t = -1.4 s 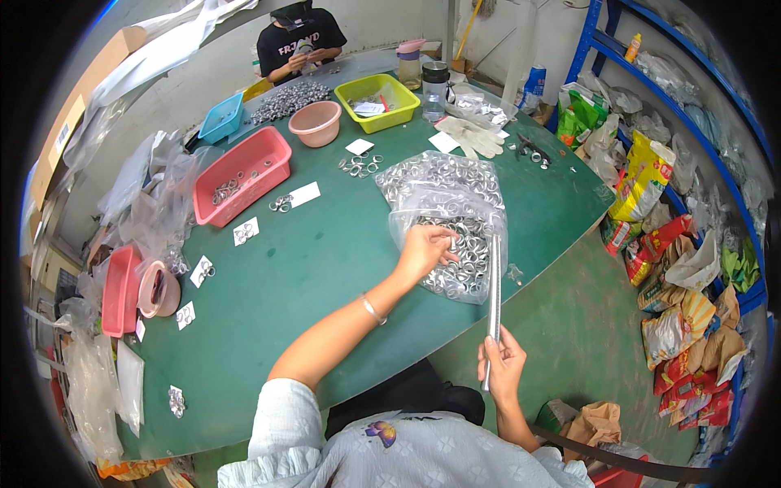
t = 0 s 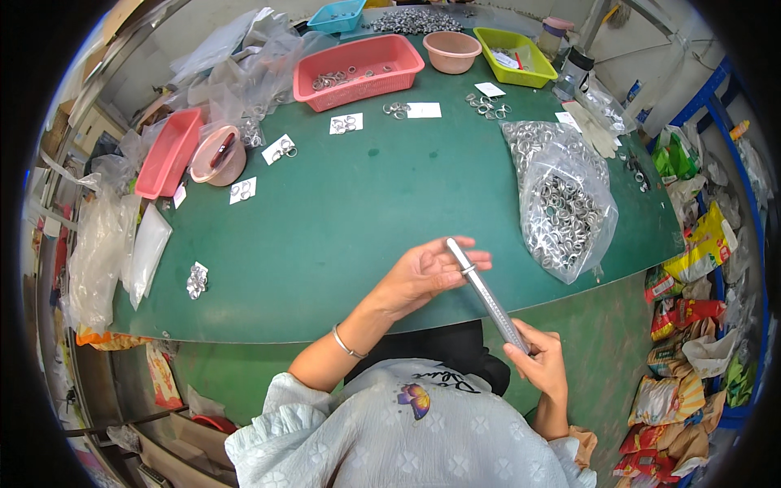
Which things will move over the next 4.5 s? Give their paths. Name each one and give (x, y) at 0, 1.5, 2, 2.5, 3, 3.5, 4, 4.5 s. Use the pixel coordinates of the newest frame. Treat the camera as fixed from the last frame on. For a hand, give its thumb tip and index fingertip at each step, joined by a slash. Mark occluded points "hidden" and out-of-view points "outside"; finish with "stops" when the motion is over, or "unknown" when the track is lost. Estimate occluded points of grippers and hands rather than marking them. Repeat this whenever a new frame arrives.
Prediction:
metal ring sizing mandrel: (491, 300) (466, 300) (460, 301) (462, 296) (468, 307) (499, 313) (497, 297) (491, 283)
silver ring: (467, 270) (478, 316) (473, 317) (474, 306) (431, 248) (426, 239) (411, 233) (256, 239)
left hand: (460, 276)/(474, 242) (470, 320)/(487, 309) (465, 326)/(481, 308) (472, 315)/(481, 296) (417, 256)/(441, 236) (403, 230)/(430, 232) (412, 237)/(412, 237) (263, 243)/(258, 239)
right hand: (505, 349)/(506, 323) (485, 361)/(483, 330) (481, 361)/(484, 329) (481, 350)/(487, 318) (489, 356)/(487, 330) (520, 345)/(493, 343) (502, 326)/(490, 316) (491, 309)/(484, 301)

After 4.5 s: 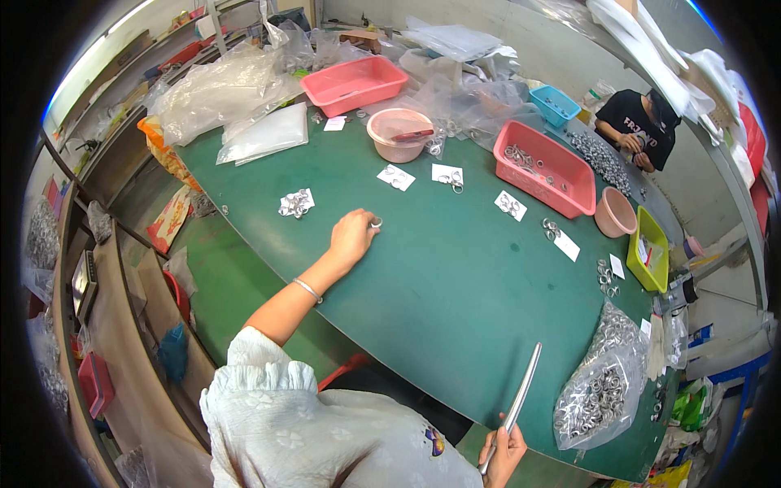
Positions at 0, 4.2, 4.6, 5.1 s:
metal ring sizing mandrel: (516, 409) (598, 449) (588, 461) (580, 458)
left hand: (378, 231)/(376, 225) (578, 360)/(601, 349) (576, 393)/(584, 396) (579, 419)/(581, 416)
right hand: (501, 427)/(499, 417) (583, 441)/(590, 444) (572, 456)/(579, 454) (556, 454)/(563, 450)

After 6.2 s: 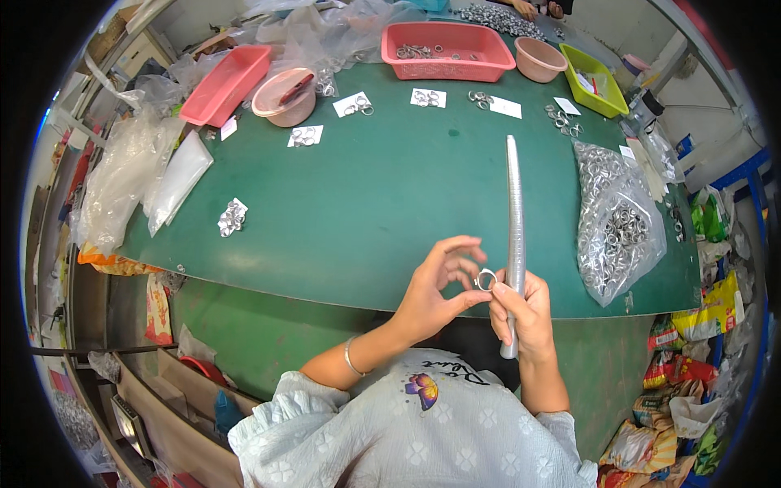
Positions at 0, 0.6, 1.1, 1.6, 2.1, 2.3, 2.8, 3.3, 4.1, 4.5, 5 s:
metal ring sizing mandrel: (516, 248) (495, 283) (482, 286) (473, 286) (468, 291) (467, 291) (476, 286) (477, 285) (486, 285) (484, 283) (480, 278)
silver ring: (486, 281) (449, 238) (484, 286) (476, 279) (475, 287) (475, 288) (483, 286) (481, 286) (481, 286) (478, 285) (476, 279)
left hand: (486, 293)/(481, 250) (441, 241)/(451, 226) (479, 295)/(488, 273) (474, 286)/(478, 275) (473, 304)/(481, 281) (475, 303)/(483, 279) (478, 304)/(489, 279) (476, 299)/(489, 277) (474, 300)/(482, 276) (473, 297)/(481, 275) (471, 293)/(476, 271)
right hand: (498, 282)/(491, 286) (506, 325)/(502, 309) (502, 330)/(503, 308) (504, 336)/(510, 312) (499, 336)/(508, 312) (500, 333)/(508, 310) stops

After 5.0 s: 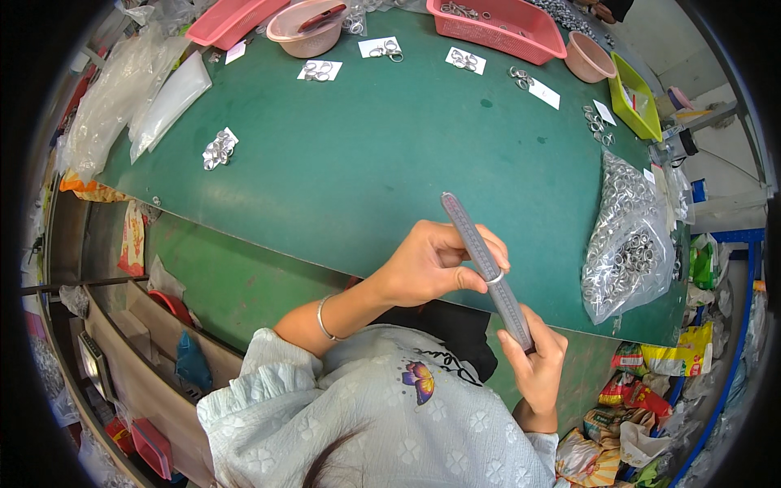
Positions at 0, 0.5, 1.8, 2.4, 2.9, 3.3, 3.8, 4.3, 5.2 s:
left hand: (486, 292)/(497, 270) (484, 293)/(498, 267) (480, 290)/(499, 269) (478, 291)/(497, 271) (476, 283)/(489, 264) (476, 289)/(492, 266) (476, 287)/(493, 264) (480, 277)/(489, 257) (488, 284)/(497, 264)

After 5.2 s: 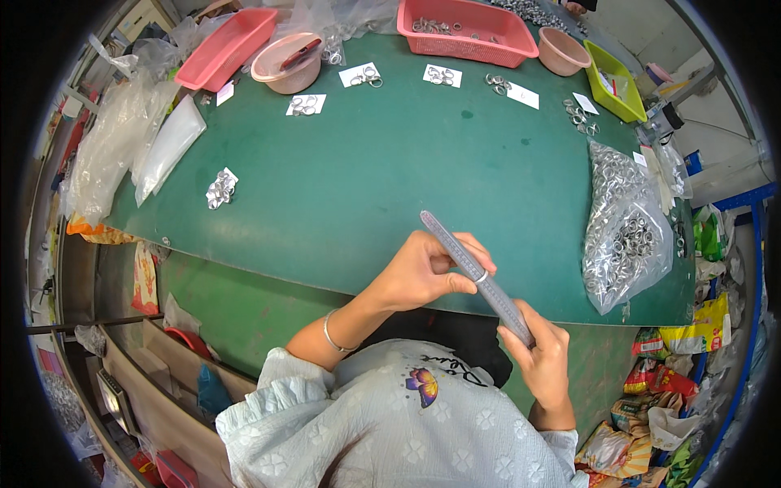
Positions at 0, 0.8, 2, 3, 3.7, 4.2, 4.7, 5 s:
metal ring sizing mandrel: hidden (526, 252) (495, 278) (489, 281) (490, 282) (488, 284) (496, 275) (504, 263)
silver ring: (482, 278) (453, 217) (500, 273) (498, 279) (498, 282) (498, 285) (502, 272) (507, 255)
left hand: (480, 289)/(487, 269) (446, 205)/(469, 208) (496, 290)/(503, 261) (493, 297)/(503, 271) (492, 296)/(503, 275) (492, 301)/(504, 275) (501, 287)/(507, 264) (504, 259)/(508, 246)

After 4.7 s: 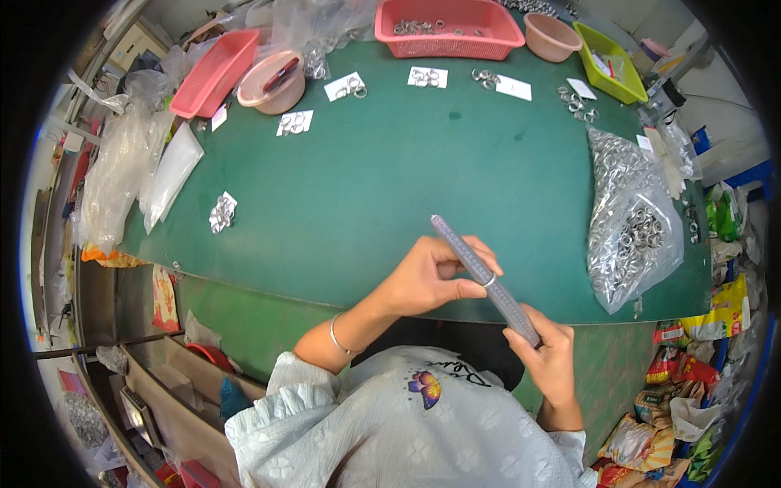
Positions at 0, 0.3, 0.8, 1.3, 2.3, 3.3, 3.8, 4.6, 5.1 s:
metal ring sizing mandrel: (489, 282) (499, 269) (541, 252) (574, 268) (621, 326) (590, 271) (552, 264) (517, 312) (495, 305)
silver ring: (489, 282) (497, 261) (478, 115) hidden hidden hidden hidden hidden hidden
silver ring: hidden hidden hidden hidden hidden (554, 296) (525, 298) (497, 291) (519, 331)
left hand: (487, 298)/(496, 273) (494, 267)/(499, 251) (480, 123)/(478, 108) (563, 128)/(572, 116) (605, 237)/(609, 236) (551, 294)/(554, 284) (517, 317)/(534, 288) (485, 305)/(503, 272) (511, 340)/(528, 320)
right hand: (507, 332)/(517, 310) (514, 315)/(522, 295) (538, 297)/(542, 290) (556, 307)/(558, 299) (597, 342)/(598, 332) (554, 306)/(555, 294) (535, 302)/(517, 302) (537, 354)/(539, 335) (518, 353)/(526, 328)

